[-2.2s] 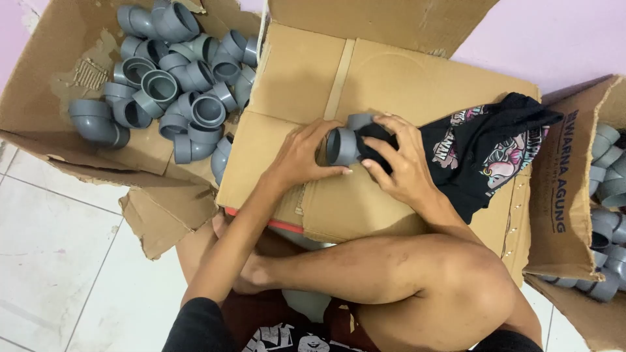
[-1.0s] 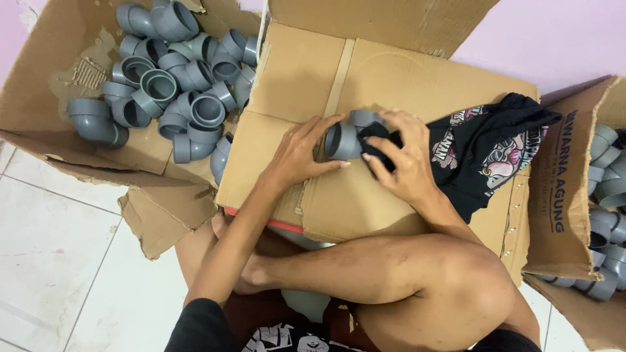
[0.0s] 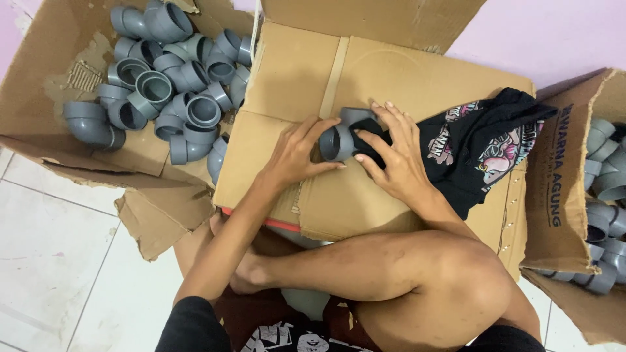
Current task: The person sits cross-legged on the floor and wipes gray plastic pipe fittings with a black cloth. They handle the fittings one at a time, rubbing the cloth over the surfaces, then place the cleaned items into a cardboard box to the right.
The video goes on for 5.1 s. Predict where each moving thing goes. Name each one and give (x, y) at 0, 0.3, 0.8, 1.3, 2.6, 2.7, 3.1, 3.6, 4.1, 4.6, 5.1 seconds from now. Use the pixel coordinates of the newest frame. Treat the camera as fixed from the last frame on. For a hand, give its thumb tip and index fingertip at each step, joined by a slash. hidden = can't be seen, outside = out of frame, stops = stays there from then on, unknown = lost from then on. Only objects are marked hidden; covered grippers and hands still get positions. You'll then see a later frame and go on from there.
left hand: (344, 166)/(341, 120) (347, 165)/(343, 122) (344, 161)/(339, 114) (346, 157)/(327, 112) (346, 169)/(331, 125) (347, 170)/(335, 125) (346, 166)/(339, 121) (348, 168)/(344, 123) (343, 160)/(338, 115) (342, 149)/(327, 116) (349, 168)/(324, 125)
right hand: (356, 153)/(357, 135) (376, 140)/(378, 133) (357, 149)/(355, 131) (353, 156)/(355, 128) (357, 156)/(356, 130) (358, 151)/(358, 129) (367, 142)/(361, 127) (362, 148)/(358, 120) (358, 148)/(357, 114) (371, 140)/(374, 107) (345, 168)/(347, 131)

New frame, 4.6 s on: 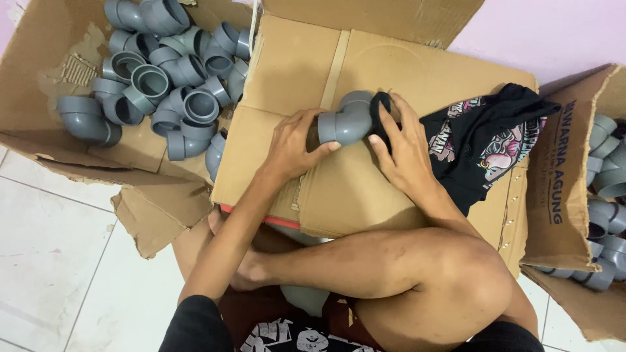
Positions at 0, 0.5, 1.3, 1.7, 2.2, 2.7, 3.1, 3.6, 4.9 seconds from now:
gray plastic elbow pipe fitting: (348, 120) (343, 123) (336, 122) (342, 126) (338, 124) (338, 126) (344, 137) stops
left hand: (342, 145)/(327, 111) (350, 165)/(324, 120) (333, 140)/(322, 103) (340, 145)/(336, 112) (336, 142)/(332, 111) (333, 144)/(332, 112) (341, 158)/(340, 123) (343, 157)/(343, 122) (344, 152)/(341, 117)
right hand: (372, 136)/(375, 102) (346, 164)/(347, 126) (375, 139)/(370, 133) (350, 159)/(357, 147) (354, 152)/(358, 135) (361, 147)/(362, 137) (354, 154)/(363, 152) (356, 153)/(367, 150) (354, 151)/(365, 143)

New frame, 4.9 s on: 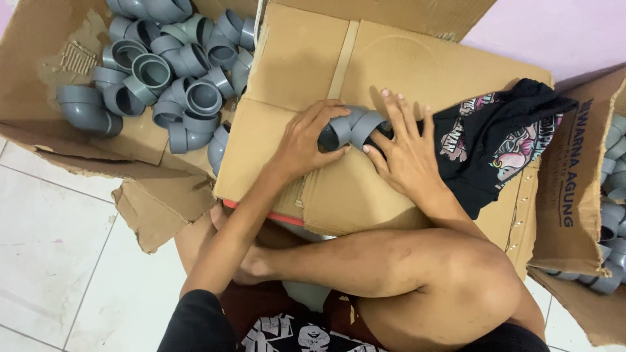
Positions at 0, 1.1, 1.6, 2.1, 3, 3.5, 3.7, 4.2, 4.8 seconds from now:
gray plastic elbow pipe fitting: (352, 127) (353, 112) (348, 108) (353, 97) (375, 89) (373, 91) (373, 92) (375, 94) (366, 99)
black printed cloth: (480, 141) (487, 152) (484, 157) (481, 149) (495, 122) (494, 120) (493, 125) (477, 127) (480, 127)
left hand: (351, 148)/(349, 112) (353, 126)/(344, 90) (349, 120)/(340, 91) (347, 121)/(346, 75) (368, 114)/(366, 64) (366, 113)/(362, 67) (367, 114)/(363, 68) (369, 123)/(361, 75) (368, 116)/(358, 78)
right hand: (362, 147)/(373, 139) (372, 139)/(375, 134) (361, 142)/(366, 117) (365, 135)/(373, 117) (391, 102)/(394, 98) (378, 125)/(382, 126) (381, 124)/(384, 123) (398, 113)/(389, 96) (385, 135)/(378, 131)

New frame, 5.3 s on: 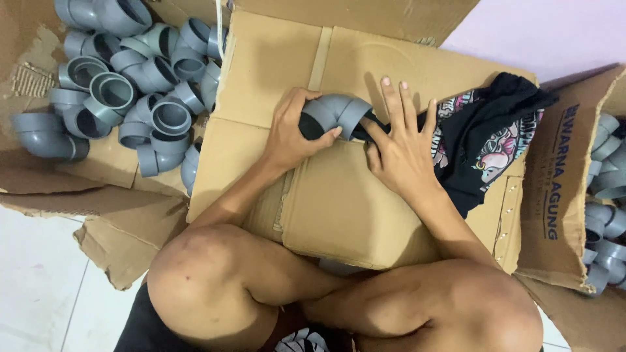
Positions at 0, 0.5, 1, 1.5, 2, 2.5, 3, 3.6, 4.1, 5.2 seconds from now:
gray plastic elbow pipe fitting: (336, 115) (335, 116) (336, 116) (346, 117) (346, 111) (350, 121) (349, 117) (338, 122) (332, 120) (343, 124)
black printed cloth: (473, 137) (471, 139) (466, 137) (469, 136) (447, 141) (458, 138) (455, 132) (462, 128) stops
left hand: (339, 129)/(320, 95) (340, 132)/(318, 98) (343, 132)/(321, 96) (346, 147)/(332, 99) (344, 137)/(327, 90) (349, 147)/(337, 99) (347, 150)/(332, 100) (345, 140)/(324, 101) (337, 127)/(314, 101) (348, 148)/(332, 102)
right hand: (372, 142)/(364, 126) (368, 137)/(362, 117) (365, 148)/(358, 139) (366, 152)/(358, 147) (353, 154)/(343, 129) (353, 159)/(357, 149) (350, 155)/(361, 149) (344, 162)/(357, 146) (352, 152)/(357, 131) (365, 154)/(364, 154)

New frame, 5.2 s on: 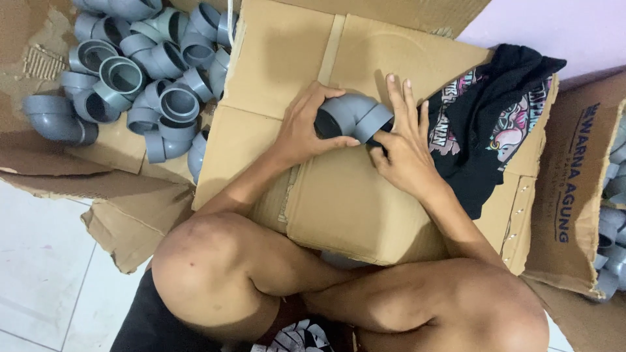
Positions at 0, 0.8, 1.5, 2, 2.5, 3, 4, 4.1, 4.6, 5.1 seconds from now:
gray plastic elbow pipe fitting: (354, 116) (356, 130) (338, 132) (337, 121) (334, 122) (333, 118) (336, 122) (339, 124) stops
black printed cloth: (474, 124) (462, 130) (463, 127) (464, 124) (464, 125) (467, 123) (467, 125) (467, 126) (452, 131) (464, 125)
left hand: (358, 142)/(343, 93) (361, 170)/(362, 98) (349, 134)/(351, 89) (339, 103)/(336, 85) (334, 103)/(341, 90) (328, 99)/(337, 86) (336, 106)/(341, 91) (340, 111)/(343, 94) (342, 112)/(341, 92) (344, 108)/(345, 92)
right hand: (375, 148)/(373, 149) (386, 118)/(380, 123) (371, 129)/(370, 116) (344, 151)/(355, 143) (341, 184)/(351, 162) (344, 187)/(346, 156) (340, 161)/(354, 154) (333, 172)/(360, 166) (356, 181)/(347, 146) (337, 186)/(353, 159)

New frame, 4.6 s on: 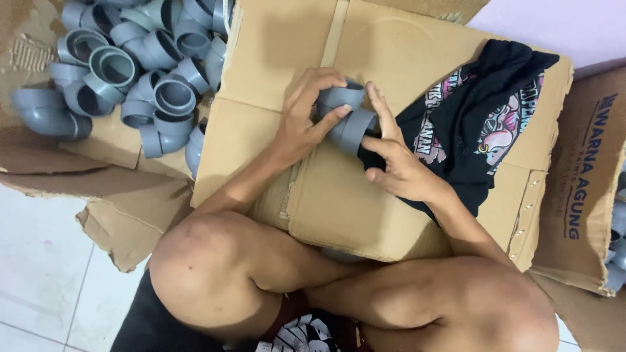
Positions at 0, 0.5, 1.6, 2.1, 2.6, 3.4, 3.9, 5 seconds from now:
black printed cloth: (464, 125) (474, 118) (468, 127) (471, 117) (471, 119) (470, 119) (473, 117) (467, 120)
right hand: (361, 178)/(351, 141) (340, 182)/(357, 153) (371, 167)/(354, 133) (338, 178)/(358, 145) (336, 176)/(358, 149) (340, 176)/(359, 153) (351, 150)/(365, 133) (340, 169)/(355, 150)

